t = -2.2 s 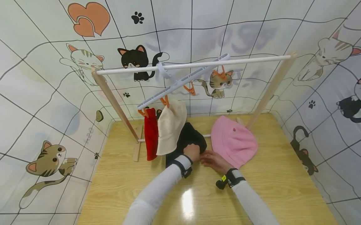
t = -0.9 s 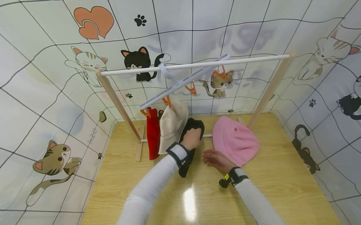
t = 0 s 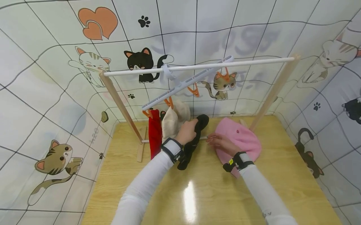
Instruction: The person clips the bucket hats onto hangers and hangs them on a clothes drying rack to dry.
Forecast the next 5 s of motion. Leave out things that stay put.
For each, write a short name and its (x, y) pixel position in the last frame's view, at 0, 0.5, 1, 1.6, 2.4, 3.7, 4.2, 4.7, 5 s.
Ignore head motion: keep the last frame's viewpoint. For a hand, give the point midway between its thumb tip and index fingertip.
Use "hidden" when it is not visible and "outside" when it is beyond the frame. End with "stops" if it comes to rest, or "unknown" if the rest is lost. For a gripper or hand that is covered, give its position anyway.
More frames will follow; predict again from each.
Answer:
black bucket hat: (193, 141) (194, 138) (193, 135) (194, 134) (195, 133) (194, 128) stops
left hand: (198, 127) (197, 124) (196, 120) (198, 119) (198, 118) (195, 112) (193, 110) (193, 107) (192, 106)
right hand: (211, 140) (215, 127) (213, 119) (209, 102) (199, 82) (193, 86) stops

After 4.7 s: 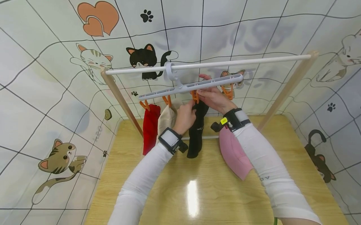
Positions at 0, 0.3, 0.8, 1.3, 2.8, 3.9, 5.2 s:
left hand: (197, 107) (197, 106) (198, 107) (198, 107) (209, 121) (210, 131) (225, 148)
right hand: (201, 83) (200, 83) (201, 84) (204, 89) (221, 125) (263, 142) (272, 144)

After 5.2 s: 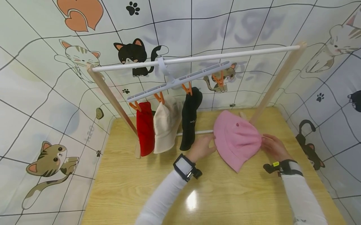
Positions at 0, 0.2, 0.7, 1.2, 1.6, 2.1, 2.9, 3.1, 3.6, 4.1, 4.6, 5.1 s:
pink bucket hat: (236, 139) (236, 140) (232, 139) (225, 138) (221, 136) (216, 134) (209, 131) (207, 131) (209, 128) (210, 130) (209, 128) (209, 127)
left hand: (219, 142) (219, 143) (225, 146) (232, 145) (233, 145) (232, 144) (223, 135) (220, 136) (217, 128) (217, 124) (215, 119) (215, 115)
right hand: (264, 136) (263, 136) (259, 138) (252, 138) (247, 136) (241, 133) (232, 130) (231, 130) (238, 128) (239, 123) (238, 114) (233, 104)

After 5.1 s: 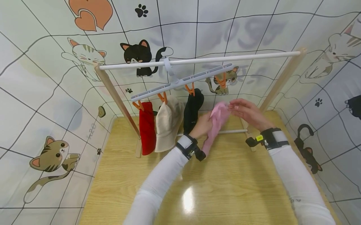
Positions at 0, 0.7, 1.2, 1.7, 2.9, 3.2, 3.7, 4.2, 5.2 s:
pink bucket hat: (216, 124) (216, 126) (217, 125) (216, 120) (217, 116) (217, 115) (215, 114) (214, 115) (214, 121)
pale blue hanger with orange clips: (180, 83) (180, 83) (180, 82) (179, 83) (175, 84) (174, 84) (173, 84) (171, 85) (176, 86)
left hand: (217, 116) (217, 122) (220, 116) (219, 112) (222, 101) (222, 100) (220, 99) (220, 103) (219, 108)
right hand: (235, 106) (230, 89) (226, 72) (221, 74) (224, 70) (220, 78) (220, 79) (219, 81) (221, 81)

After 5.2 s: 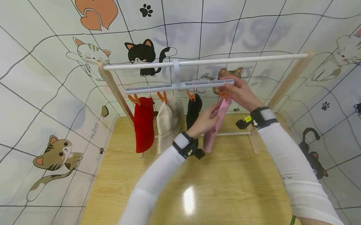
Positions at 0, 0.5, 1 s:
pink bucket hat: (217, 122) (224, 125) (224, 125)
pale blue hanger with orange clips: (179, 86) (185, 86) (191, 86)
left hand: (222, 110) (219, 124) (206, 131)
right hand: (225, 82) (232, 84) (237, 82)

